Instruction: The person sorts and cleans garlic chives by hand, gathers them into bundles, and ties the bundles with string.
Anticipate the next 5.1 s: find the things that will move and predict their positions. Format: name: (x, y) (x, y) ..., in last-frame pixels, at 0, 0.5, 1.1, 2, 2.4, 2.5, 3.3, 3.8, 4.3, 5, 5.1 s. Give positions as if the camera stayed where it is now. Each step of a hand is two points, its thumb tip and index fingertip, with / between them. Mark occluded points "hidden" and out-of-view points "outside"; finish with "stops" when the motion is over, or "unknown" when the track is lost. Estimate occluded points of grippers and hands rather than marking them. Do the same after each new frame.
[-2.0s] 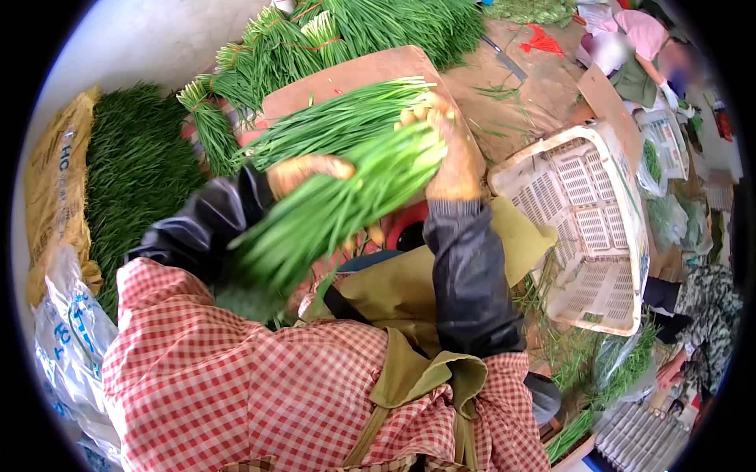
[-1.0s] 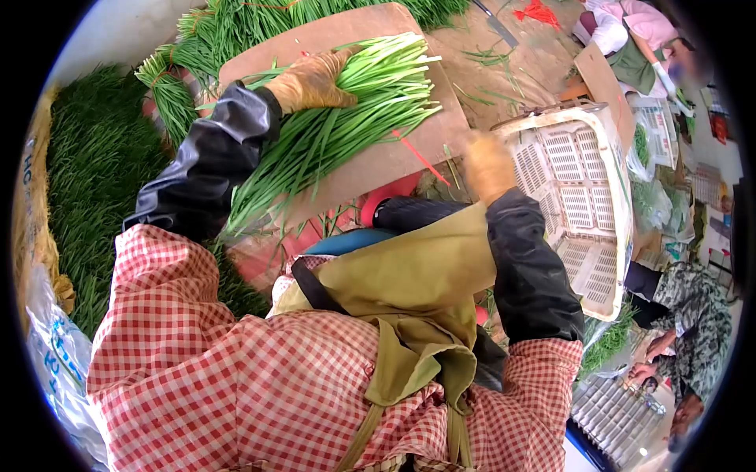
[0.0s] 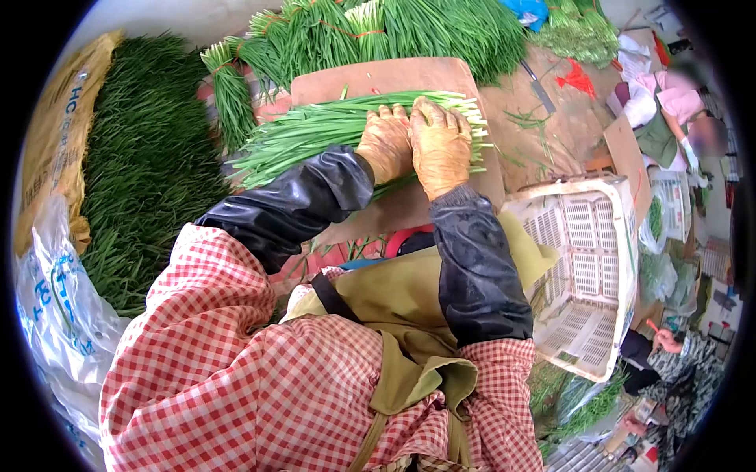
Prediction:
bunch of garlic chives: (352, 130) (384, 157) (377, 171) (364, 167) (372, 165) (376, 165) (386, 172) (390, 174) (366, 168) (380, 188) (384, 198)
red tying string: (436, 158) (430, 113) (408, 112) (406, 106) (405, 104) (406, 105) (417, 109) (423, 113) (426, 128) (431, 154) (440, 172)
left hand: (410, 150)/(412, 103) (431, 91)/(429, 69) (398, 114)/(404, 108) (379, 101)/(369, 105) (405, 109)/(401, 108) (406, 111)/(403, 110) (412, 117)/(411, 113) (419, 109)/(422, 116) (429, 117)/(427, 114) (440, 125)/(428, 83) (451, 143)/(438, 102)
right hand: (417, 124)/(420, 114) (430, 124)/(434, 119) (413, 112)/(418, 113) (406, 110)/(408, 111) (412, 112)/(415, 108) (412, 111)/(416, 108) (418, 113)/(426, 119) (423, 114)/(428, 113) (418, 122)/(421, 117) (427, 157)/(415, 164) (437, 176)/(426, 183)

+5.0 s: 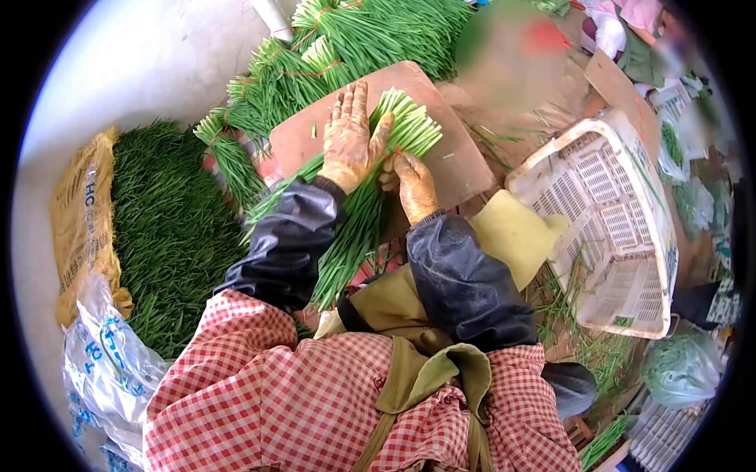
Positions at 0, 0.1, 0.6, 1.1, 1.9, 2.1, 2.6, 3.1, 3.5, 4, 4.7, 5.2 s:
bunch of garlic chives: (360, 195) (370, 203) (377, 201) (352, 170) (331, 153) (354, 77) (492, 59) (451, 115) (451, 131) (429, 139) (425, 149) (444, 142)
red tying string: (398, 151) (414, 164) (403, 158) (413, 143) (440, 102) (429, 117) (413, 140) (399, 127) (390, 149) (390, 164) (392, 160) (401, 165)
left hand: (391, 123)/(368, 92) (412, 135)/(390, 103) (406, 114)/(389, 108) (404, 159)/(388, 127) (383, 149)/(394, 133) (367, 117)/(381, 103) (364, 72)/(387, 74) (398, 88)/(403, 85) (371, 132)/(368, 121) (374, 166)/(366, 127) (355, 115)/(347, 86) (410, 113)/(394, 121)
right hand: (396, 155)/(388, 165) (413, 169)/(405, 179) (408, 170)/(402, 174) (380, 142)/(379, 152) (439, 113)/(446, 108) (443, 98)/(445, 97) (440, 115)/(435, 114) (421, 149)/(410, 148) (424, 169)/(412, 168) (406, 129)/(385, 113) (401, 204)/(411, 199) (430, 152)/(427, 158)

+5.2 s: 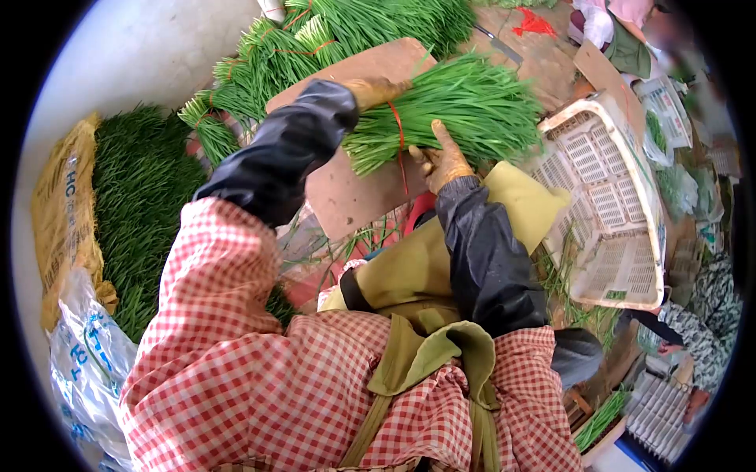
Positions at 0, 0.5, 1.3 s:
bunch of garlic chives: (446, 112) (438, 30) (434, 110)
red tying string: (400, 136) (395, 109) (387, 138)
left hand: (411, 83)/(392, 93) (363, 78)/(369, 61) (367, 108)/(349, 85)
right hand: (432, 122)/(427, 129) (400, 89)/(419, 72) (409, 135)/(399, 154)

